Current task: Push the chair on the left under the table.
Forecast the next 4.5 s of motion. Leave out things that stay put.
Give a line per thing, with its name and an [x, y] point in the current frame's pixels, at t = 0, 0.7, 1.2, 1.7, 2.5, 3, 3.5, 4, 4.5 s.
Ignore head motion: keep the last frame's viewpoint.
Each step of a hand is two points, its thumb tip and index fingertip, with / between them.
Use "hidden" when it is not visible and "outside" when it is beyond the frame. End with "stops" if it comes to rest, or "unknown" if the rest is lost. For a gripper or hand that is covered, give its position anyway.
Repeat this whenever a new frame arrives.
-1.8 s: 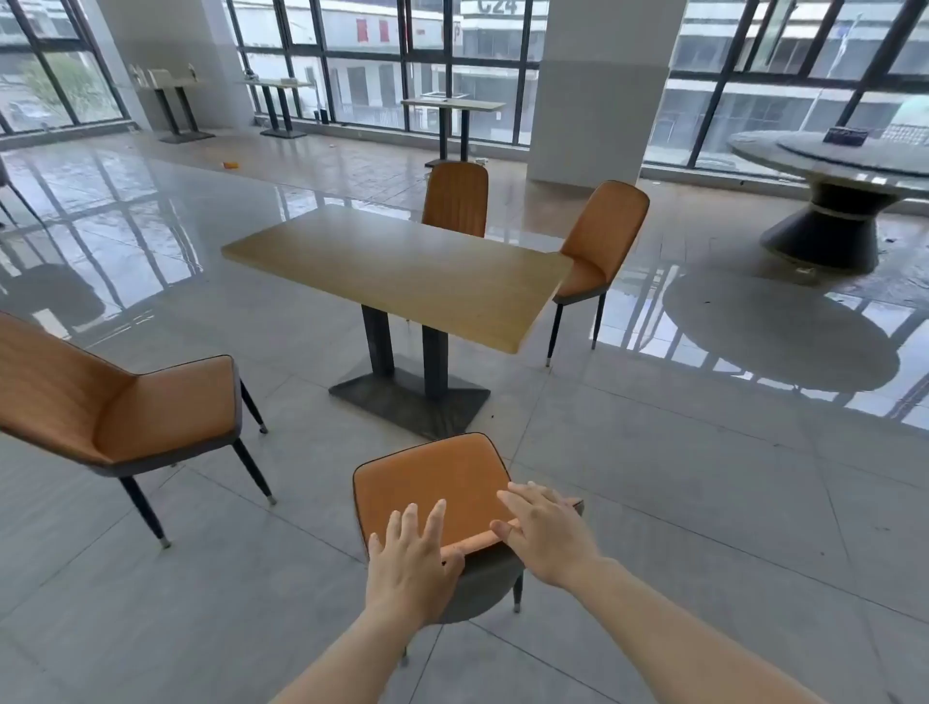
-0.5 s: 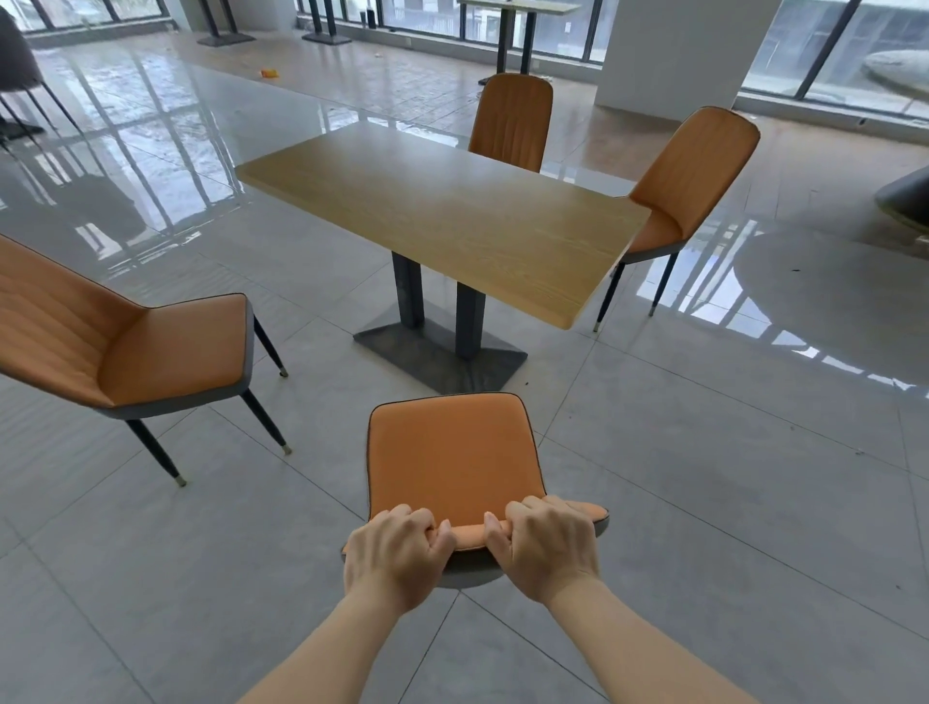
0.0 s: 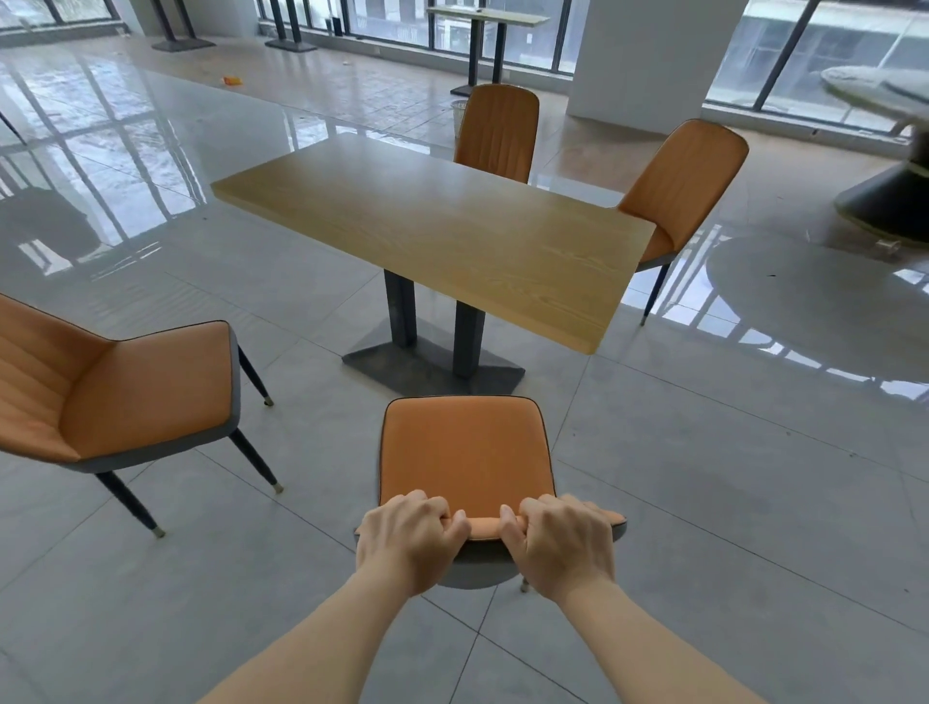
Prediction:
orange padded chair: [472, 486] [459, 429] [462, 397] [461, 377] [464, 377] [456, 376] [322, 355] stops
left hand: [460, 503]/[437, 528] [435, 432]/[418, 458] [436, 388]/[420, 414] [443, 358]/[430, 381] [430, 359]/[425, 372] [408, 336]/[401, 332] [278, 327]/[266, 303] outside outside
right hand: [508, 505]/[535, 543] [477, 431]/[498, 469] [477, 393]/[496, 425] [484, 363]/[500, 390] [477, 351]/[492, 380] [473, 333]/[480, 355] [378, 301]/[388, 298] [110, 317]/[143, 315] outside

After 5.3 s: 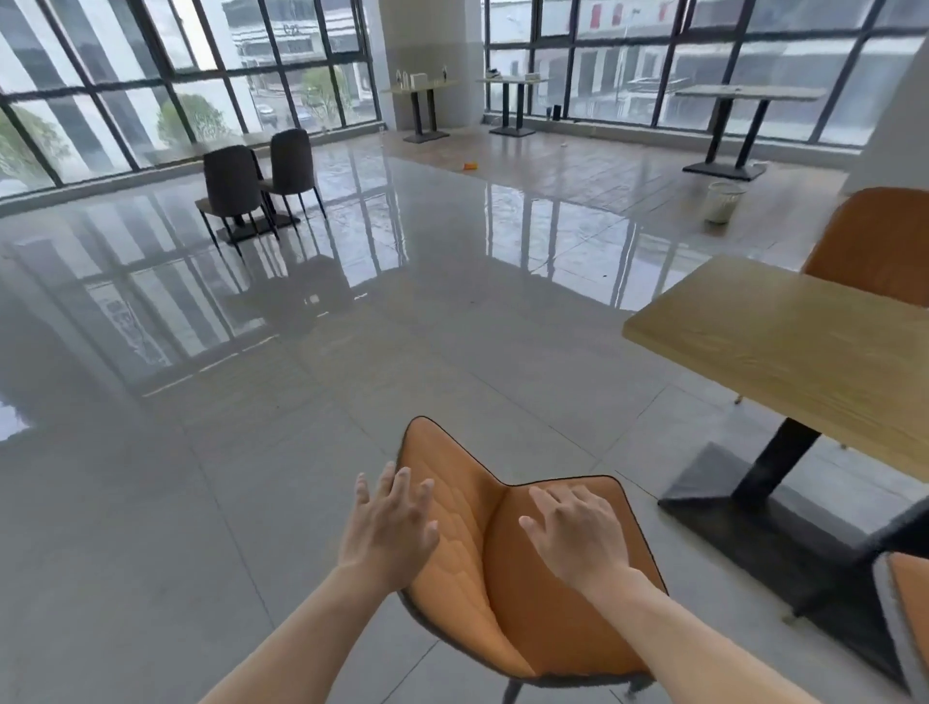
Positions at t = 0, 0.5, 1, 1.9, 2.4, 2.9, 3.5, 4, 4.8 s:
orange padded chair: [501, 566] [501, 566] [501, 566] [548, 564] [593, 557] [657, 544] [689, 535] [704, 544] [709, 547]
left hand: [435, 517]/[424, 475] [429, 497]/[441, 466] [427, 490]/[432, 492] [440, 479]/[426, 465] [499, 477]/[480, 465] [586, 468]/[563, 459] [645, 470]/[618, 461] [681, 486]/[650, 477] [655, 449]/[641, 453]
right hand: [525, 512]/[534, 489] [465, 519]/[488, 501] [445, 529]/[472, 529] [449, 522]/[430, 534] [520, 524]/[508, 546] [620, 515]/[610, 536] [690, 513]/[679, 536] [740, 533]/[726, 556] [732, 512]/[728, 540]

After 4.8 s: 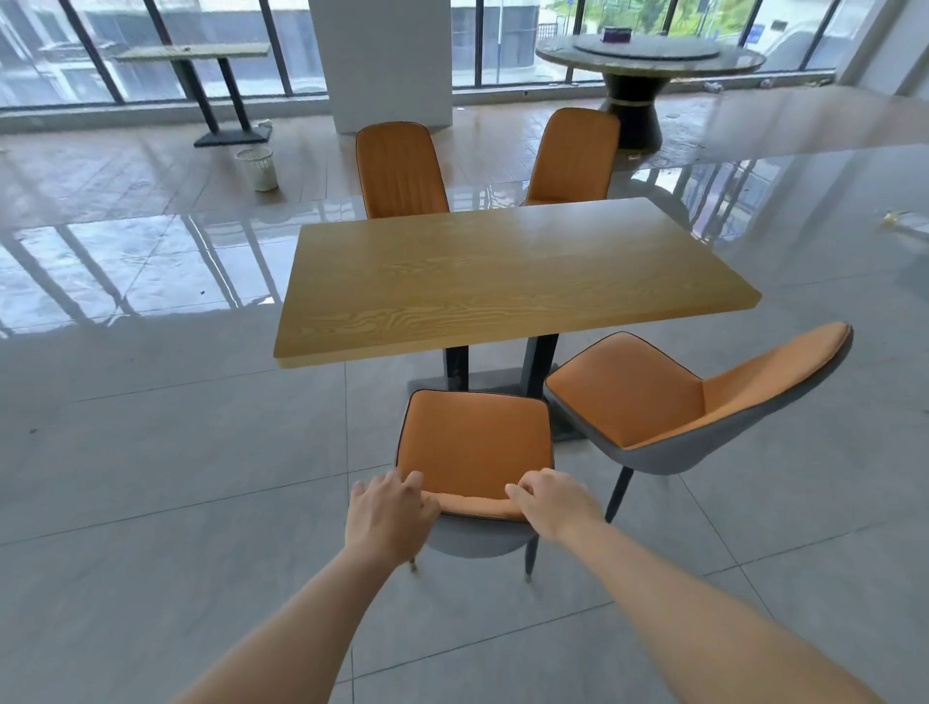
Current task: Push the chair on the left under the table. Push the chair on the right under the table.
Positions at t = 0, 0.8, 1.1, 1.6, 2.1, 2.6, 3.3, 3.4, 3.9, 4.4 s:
orange padded chair: [475, 472] [420, 192] stops
left hand: [423, 490]/[413, 503] [213, 469]/[208, 422] [86, 447]/[83, 403] [46, 346]/[34, 317] [44, 286]/[32, 269] [47, 227]/[44, 214] [174, 165]/[173, 158] [190, 159]/[189, 152] [254, 123]/[258, 121] [331, 105]/[338, 101]
right hand: [510, 482]/[521, 503] [309, 439]/[327, 430] [199, 412]/[230, 399] [142, 322]/[169, 315] [127, 264]/[149, 261] [113, 214]/[133, 213] [217, 157]/[231, 160] [231, 152]/[243, 155] [288, 122]/[299, 127] [360, 110]/[371, 115]

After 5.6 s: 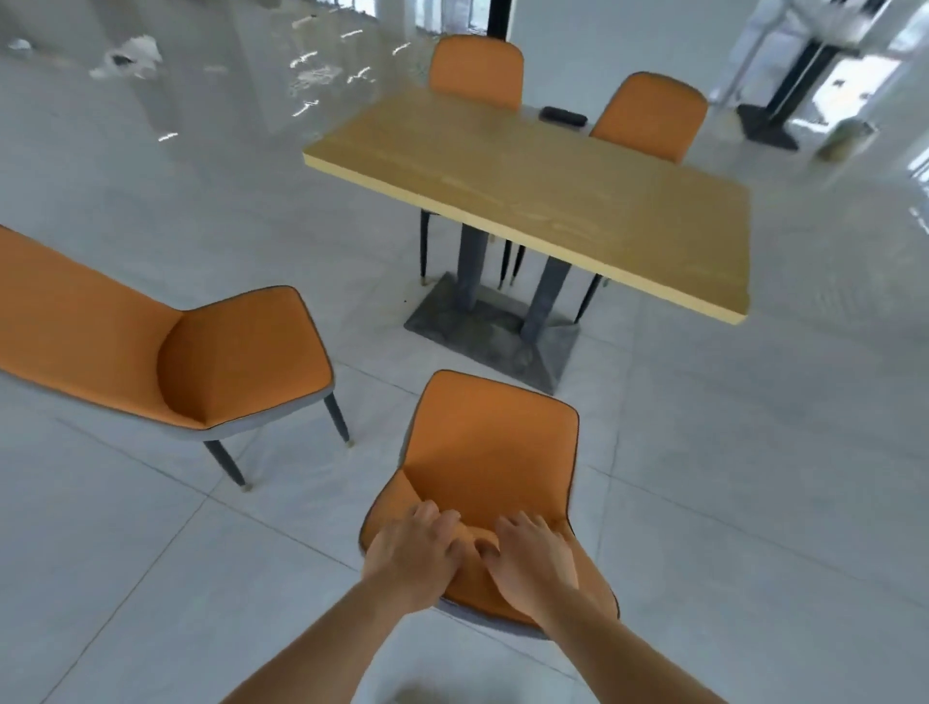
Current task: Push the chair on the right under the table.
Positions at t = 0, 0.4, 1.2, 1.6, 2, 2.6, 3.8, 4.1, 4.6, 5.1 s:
orange padded chair: [479, 494] [485, 499] [489, 474] [500, 439] [506, 410] [513, 377] [509, 379] [509, 381] [513, 377] [510, 361]
left hand: [464, 528]/[457, 513] [463, 524]/[454, 530] [480, 517]/[464, 526] [493, 460]/[478, 476] [503, 414]/[490, 435] [511, 361]/[497, 380] [511, 352]/[497, 366] [510, 355]/[502, 364] [505, 350]/[491, 372] [459, 353]/[452, 338]
right hand: [477, 532]/[491, 535] [513, 555]/[525, 592] [537, 534]/[549, 563] [549, 474]/[561, 501] [562, 426]/[570, 454] [568, 372]/[578, 395] [559, 360]/[564, 382] [558, 361]/[560, 382] [556, 366]/[563, 386] [538, 345]/[540, 361]

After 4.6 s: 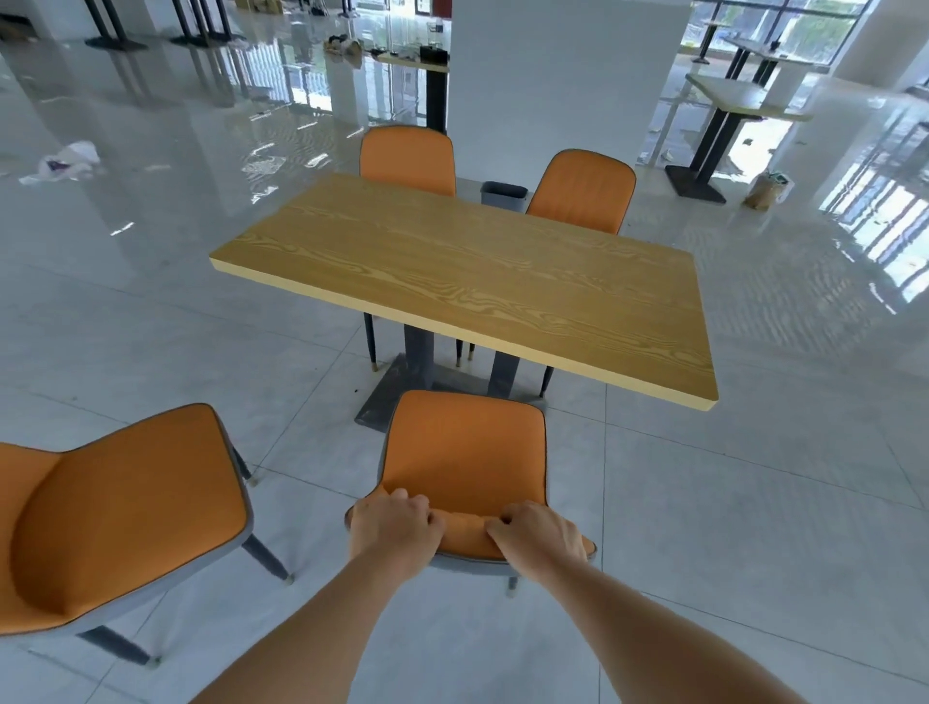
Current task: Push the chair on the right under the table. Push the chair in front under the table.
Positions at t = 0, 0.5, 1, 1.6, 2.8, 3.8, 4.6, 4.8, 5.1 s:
orange padded chair: [94, 515] [94, 515] [94, 515] [94, 515] [94, 515] [117, 514] [174, 482] [198, 467] [225, 451]
left hand: [430, 503]/[418, 528] [353, 539]/[349, 510] [64, 674]/[65, 618] outside outside outside outside outside outside
right hand: [496, 519]/[508, 545] [464, 508]/[470, 529] [245, 567]/[260, 533] outside outside outside outside outside outside

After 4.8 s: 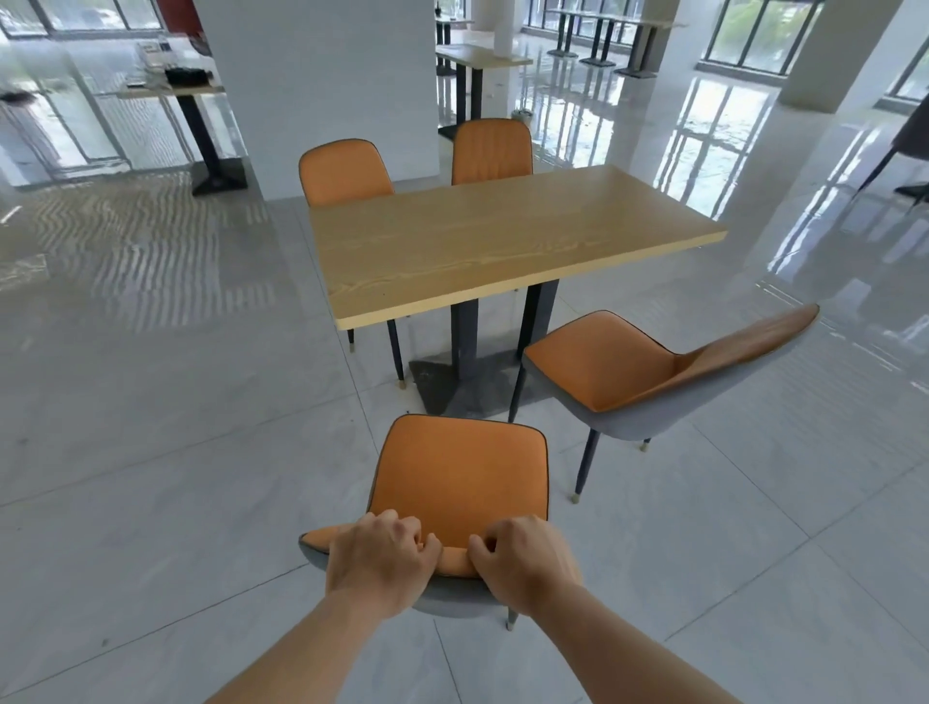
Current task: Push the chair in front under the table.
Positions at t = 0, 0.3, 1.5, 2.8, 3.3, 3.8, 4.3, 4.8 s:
orange padded chair: [456, 508] [459, 480] [458, 402] [462, 395] [472, 401] [475, 406] stops
left hand: [433, 527]/[412, 550] [444, 477]/[425, 503] [464, 358]/[452, 381] [464, 368]/[447, 370] [502, 375]/[477, 378] [524, 378]/[491, 386] [530, 377]/[496, 386] [526, 389]/[497, 399]
right hand: [474, 534]/[502, 572] [484, 485]/[508, 516] [500, 359]/[518, 374] [484, 364]/[500, 370] [523, 368]/[540, 373] [540, 374]/[551, 380] [544, 377]/[548, 380] [550, 378]/[556, 385]

